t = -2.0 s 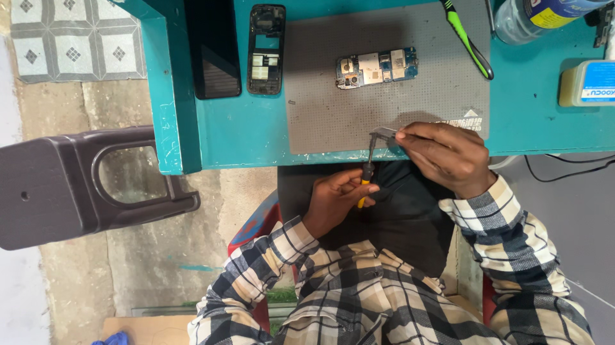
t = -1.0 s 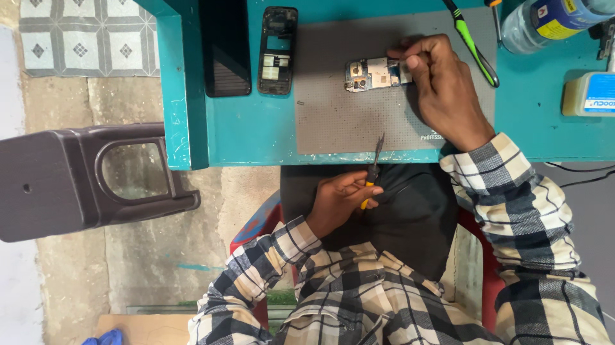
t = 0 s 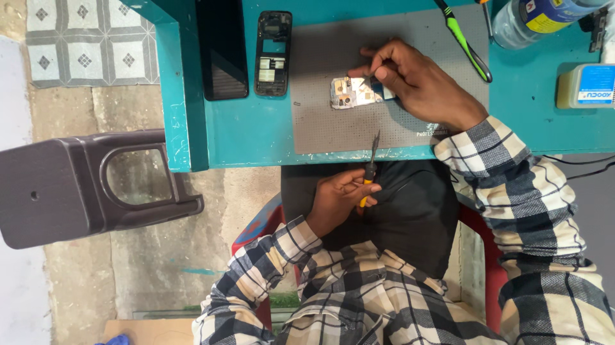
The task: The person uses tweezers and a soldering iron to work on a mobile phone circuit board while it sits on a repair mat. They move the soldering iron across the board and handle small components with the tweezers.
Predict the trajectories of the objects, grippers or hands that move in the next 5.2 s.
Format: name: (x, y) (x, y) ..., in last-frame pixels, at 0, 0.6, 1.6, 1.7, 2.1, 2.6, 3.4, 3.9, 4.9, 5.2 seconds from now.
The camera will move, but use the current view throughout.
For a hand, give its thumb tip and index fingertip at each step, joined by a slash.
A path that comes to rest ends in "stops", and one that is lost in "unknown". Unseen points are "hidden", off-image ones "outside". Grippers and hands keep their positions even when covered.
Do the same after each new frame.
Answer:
small metal blade tool: (371, 79) (392, 81) (417, 99) (404, 125) (389, 135) (394, 131) (393, 139) (446, 111) (435, 115) (435, 115)
plastic tub of yellow flux: (584, 87) (584, 87) (584, 87) (584, 87) (584, 87) (584, 87) (584, 87) (584, 87) (569, 98) (561, 100)
flux tub lid with blue label: (595, 84) (595, 84) (595, 84) (595, 84) (595, 84) (595, 84) (595, 84) (595, 84) (578, 95) (568, 98)
right hand: (375, 73)/(376, 69) (400, 76)/(401, 75) (431, 98)/(429, 96) (418, 128)/(417, 124) (403, 136)/(403, 132) (407, 131)/(409, 127) (409, 141)/(410, 131) (460, 114)/(461, 107) (544, 123)/(593, 75) (529, 123)/(585, 84)

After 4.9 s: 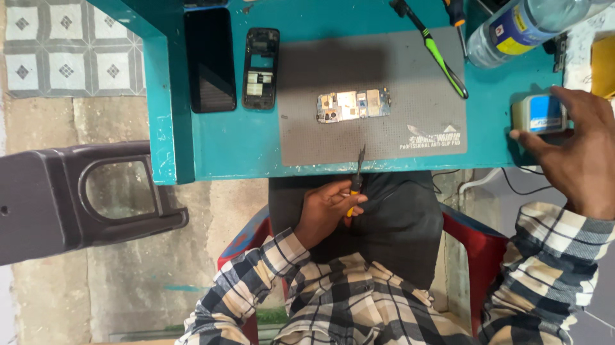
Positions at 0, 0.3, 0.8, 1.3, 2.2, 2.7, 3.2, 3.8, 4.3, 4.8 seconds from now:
small metal blade tool: (416, 131) (416, 131) (416, 131) (416, 131) (416, 131) (419, 129) (418, 131) (506, 117) (522, 109) (516, 112)
plastic tub of yellow flux: (537, 115) (530, 117) (523, 120) (511, 112) (511, 112) (511, 112) (511, 112) (511, 112) (511, 112) (503, 117)
flux tub lid with blue label: (545, 113) (537, 115) (533, 118) (573, 105) (543, 109) stops
right hand: (517, 136)/(557, 93) (503, 137)/(551, 101) (498, 141)/(551, 109) (531, 132)/(580, 102) (516, 133)/(539, 106) (430, 139)/(434, 134) (428, 141)/(435, 137) (512, 132)/(512, 124) (540, 120)/(541, 114) (529, 122)/(533, 118)

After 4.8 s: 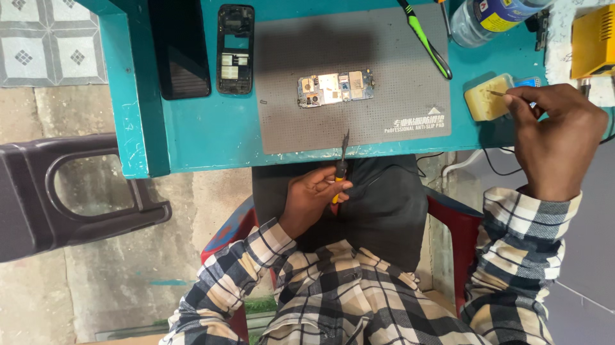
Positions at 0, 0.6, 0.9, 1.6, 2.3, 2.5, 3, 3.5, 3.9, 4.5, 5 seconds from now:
small metal blade tool: (501, 94) (506, 96) (502, 97) (496, 99) (495, 101) (496, 101) (490, 102) (494, 101) (487, 101) (402, 107) (346, 98)
right hand: (514, 103)/(518, 99) (523, 101)/(528, 96) (520, 100)/(523, 96) (514, 101)/(518, 97) (515, 101)/(516, 99) (515, 99)/(516, 97) (504, 103)/(509, 100) (513, 101)/(516, 98) (508, 108)/(509, 103) (413, 109)/(415, 101) (354, 103)/(354, 95)

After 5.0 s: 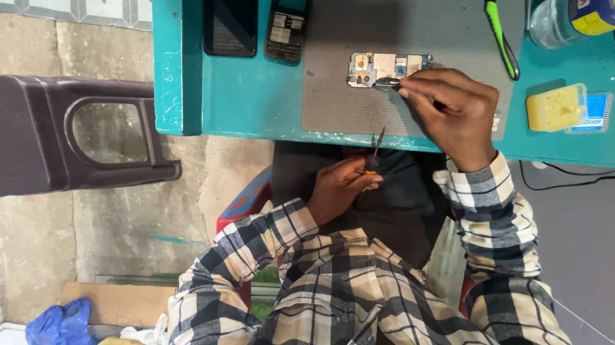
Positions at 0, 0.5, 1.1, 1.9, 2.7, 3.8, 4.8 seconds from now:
left hand: (376, 177)/(377, 168) (375, 178)/(375, 170) (374, 177)/(376, 161) stops
right hand: (403, 92)/(405, 83) (393, 94)/(393, 84) (392, 95)/(393, 87) (395, 97)/(394, 92) stops

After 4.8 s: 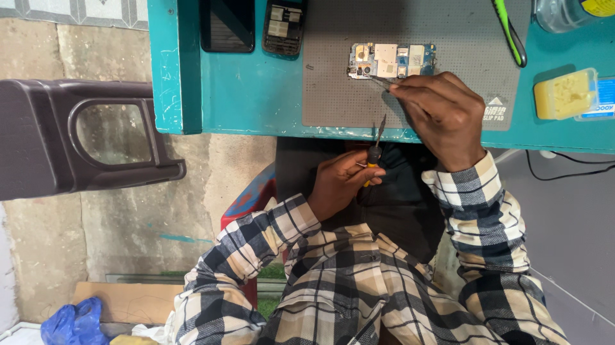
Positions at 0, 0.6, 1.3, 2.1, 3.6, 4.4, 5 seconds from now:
small metal blade tool: (382, 81) (383, 82) (383, 82) (384, 81) (518, 99) (515, 105) (415, 141)
right hand: (399, 93)/(396, 86) (399, 92)/(398, 87) (398, 93)/(397, 86) (399, 93)/(398, 86) (528, 118)/(536, 107) (523, 124)/(528, 114) (432, 147)/(437, 137)

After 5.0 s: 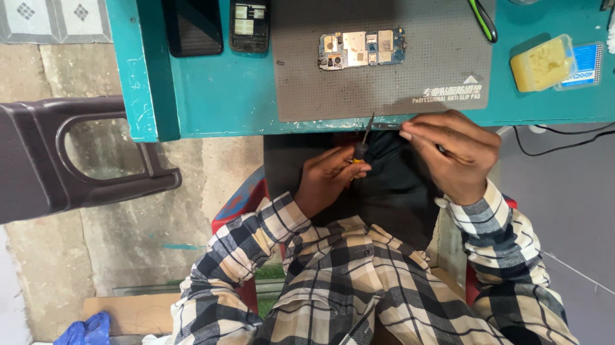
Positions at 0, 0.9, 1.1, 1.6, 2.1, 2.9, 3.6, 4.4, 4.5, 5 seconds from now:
small metal blade tool: (389, 127) (386, 111) (390, 111) (395, 103) (395, 107) (398, 100) (392, 106) (382, 104) (379, 106) (387, 107)
left hand: (362, 167)/(364, 146) (363, 166)/(362, 153) (362, 166)/(363, 148) (364, 166)/(363, 151) (363, 167)/(361, 155) (363, 165)/(360, 162) (363, 165)/(362, 152) (364, 163)/(362, 152) (364, 164)/(362, 158) (365, 163)/(361, 157)
right hand: (407, 131)/(410, 120) (408, 115)/(407, 102) (408, 116)/(408, 106) (409, 108)/(413, 99) (410, 114)/(414, 106) (412, 110)/(415, 101) (408, 112)/(408, 103) (397, 112)/(400, 96) (396, 109)/(395, 98) (405, 107)/(401, 103)

